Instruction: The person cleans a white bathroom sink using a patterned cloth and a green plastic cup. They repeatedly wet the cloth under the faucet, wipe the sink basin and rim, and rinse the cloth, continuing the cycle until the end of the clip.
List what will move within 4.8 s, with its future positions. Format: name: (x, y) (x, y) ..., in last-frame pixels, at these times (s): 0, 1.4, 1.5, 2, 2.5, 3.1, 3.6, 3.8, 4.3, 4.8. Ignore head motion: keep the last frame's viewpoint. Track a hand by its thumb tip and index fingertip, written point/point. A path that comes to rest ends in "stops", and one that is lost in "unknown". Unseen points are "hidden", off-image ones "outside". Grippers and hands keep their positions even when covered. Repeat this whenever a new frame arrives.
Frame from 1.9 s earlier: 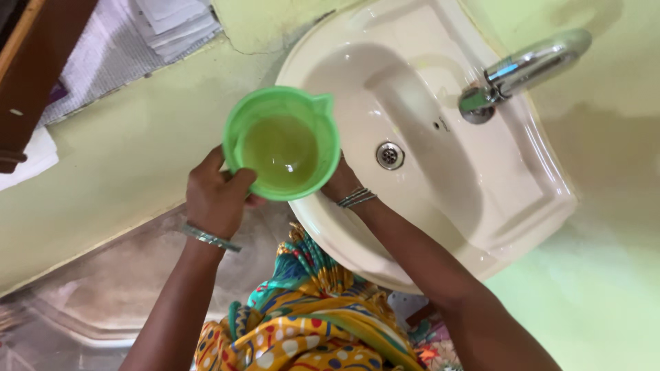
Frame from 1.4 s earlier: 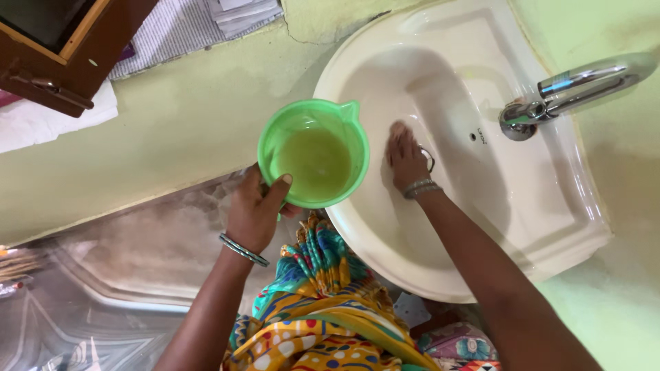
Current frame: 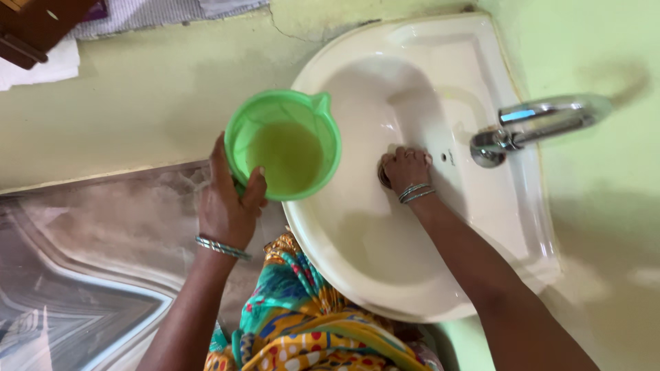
red and beige patterned cloth: (390, 165) (396, 161) (403, 166) (448, 199) (395, 102) (393, 259) (371, 194) (350, 202) (350, 99) (386, 169)
right hand: (395, 168)/(393, 160) (397, 181)/(401, 158) (401, 203)/(405, 195) (440, 220)/(437, 215) (398, 124)/(395, 115) (397, 278)/(390, 253) (391, 207)/(387, 177) (346, 209)/(341, 184) (333, 129)/(329, 112) (401, 181)/(398, 162)

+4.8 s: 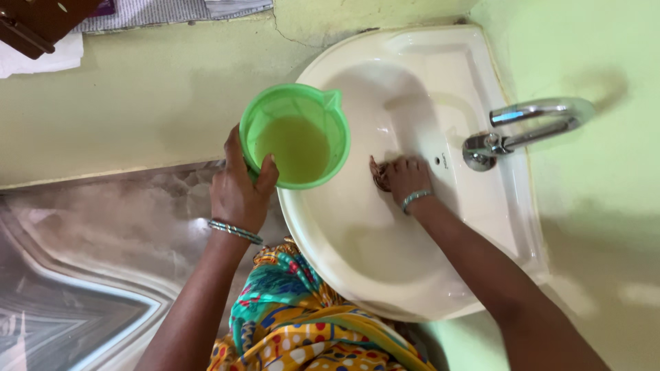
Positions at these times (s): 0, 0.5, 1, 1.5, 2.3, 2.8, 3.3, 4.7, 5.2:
green plastic mug: (294, 136) (300, 131) (297, 137) (303, 135) (305, 141) (307, 137) (317, 135) (388, 170) (391, 168)
red and beige patterned cloth: (383, 173) (359, 237) (379, 122) (339, 196) (369, 149) (387, 119) (379, 212) (388, 180) (422, 167)
left hand: (272, 157)/(236, 121) (280, 153)/(240, 118) (273, 160)/(232, 124) (280, 158)/(240, 123) (284, 160)/(245, 124) (285, 157)/(248, 123) (292, 159)/(267, 122) (350, 201)/(346, 170) (347, 203)/(351, 177)
right hand: (397, 184)/(394, 166) (362, 252)/(362, 241) (373, 130)/(387, 121) (336, 198)/(339, 190) (323, 153)/(323, 137) (397, 122)/(393, 113) (384, 235)/(384, 225) (411, 172)/(405, 167) (380, 180)/(380, 177)

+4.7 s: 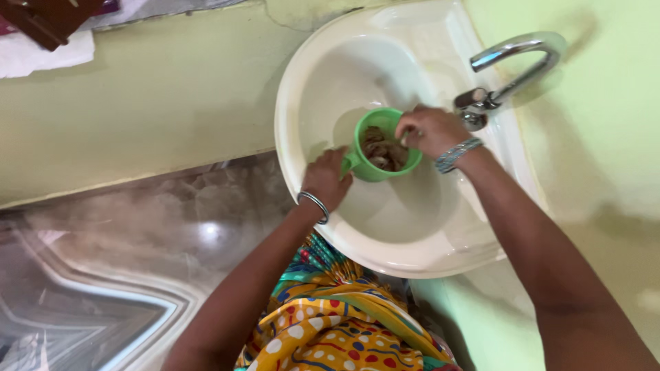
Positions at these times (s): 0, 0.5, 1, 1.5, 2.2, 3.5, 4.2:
red and beige patterned cloth: (385, 150) (415, 127) (470, 86) (386, 152) (390, 138) (404, 121) (440, 60)
left hand: (350, 176)/(344, 146) (347, 177)/(349, 151) (349, 179)/(351, 152) (345, 179)/(348, 152) (343, 178)/(349, 155) (356, 138)/(348, 120) (374, 97)/(402, 103)
right hand: (407, 141)/(401, 136) (379, 159)/(379, 158) (522, 51)/(502, 23) (405, 143)/(389, 134) (410, 134)/(402, 118) (435, 101)/(428, 91) (496, 35)/(491, 24)

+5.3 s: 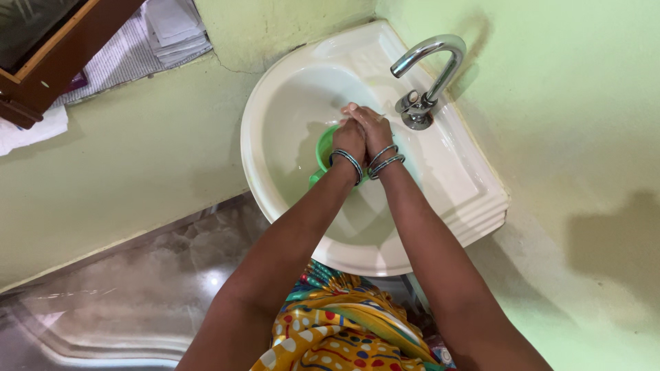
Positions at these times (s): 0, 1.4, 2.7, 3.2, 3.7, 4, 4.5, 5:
red and beige patterned cloth: hidden (358, 169) (369, 205) (405, 182) (483, 129) (434, 160) (482, 81) (419, 52)
left hand: (363, 121)/(359, 125) (324, 153)/(323, 151) (293, 177)/(290, 157) (339, 153)/(333, 142) (449, 172)/(444, 157) (441, 122)/(443, 129) (426, 66)/(422, 60) (392, 88)/(377, 44)
right hand: (354, 107)/(345, 114) (400, 144)/(381, 150) (427, 211)/(433, 206) (457, 157)/(462, 159) (585, 90)/(587, 90) (500, 144)/(514, 122) (527, 86)/(534, 43) (407, 72)/(425, 28)

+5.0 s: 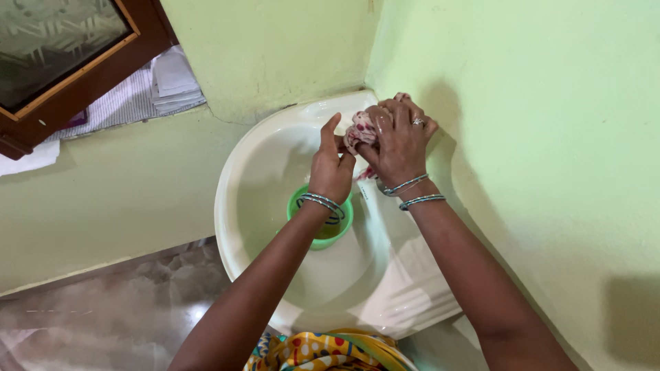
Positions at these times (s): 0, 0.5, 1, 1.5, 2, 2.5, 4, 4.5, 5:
red and beige patterned cloth: (368, 127) (402, 120) (395, 165) (414, 111) (415, 127) (387, 195) (380, 160) (412, 200) (373, 177)
left hand: (349, 154)/(334, 116) (348, 163)/(337, 111) (343, 158)/(341, 112) (352, 156)/(344, 106) (350, 161)/(342, 112) (330, 206)/(318, 173) (330, 209)/(329, 187) (331, 210)/(333, 195) (353, 238)/(357, 223)
right hand: (359, 143)/(373, 107) (419, 115)/(408, 113) (398, 179)/(400, 159) (416, 115)/(423, 90) (390, 150)/(383, 140) (394, 191)/(392, 174) (380, 166)/(385, 155) (428, 204)/(426, 185) (391, 192)/(379, 179)

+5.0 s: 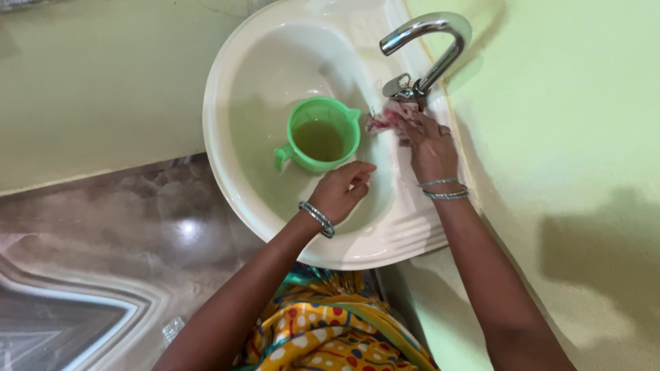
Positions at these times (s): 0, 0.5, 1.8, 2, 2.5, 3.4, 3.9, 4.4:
red and beige patterned cloth: (395, 120) (403, 177) (420, 122) (412, 160) (427, 159) (426, 209) (419, 234) (403, 198)
left hand: (364, 186)/(370, 170) (331, 168)/(334, 149) (326, 202)/(332, 189) (328, 198)/(332, 185) (328, 204)/(330, 194) (330, 208)/(328, 204) stops
right hand: (413, 139)/(402, 122) (412, 191)/(416, 180) (430, 124)/(430, 109) (418, 168)/(428, 157) (429, 166)/(438, 156) (434, 223)/(439, 213) (415, 245)/(424, 238) (415, 203)/(417, 195)

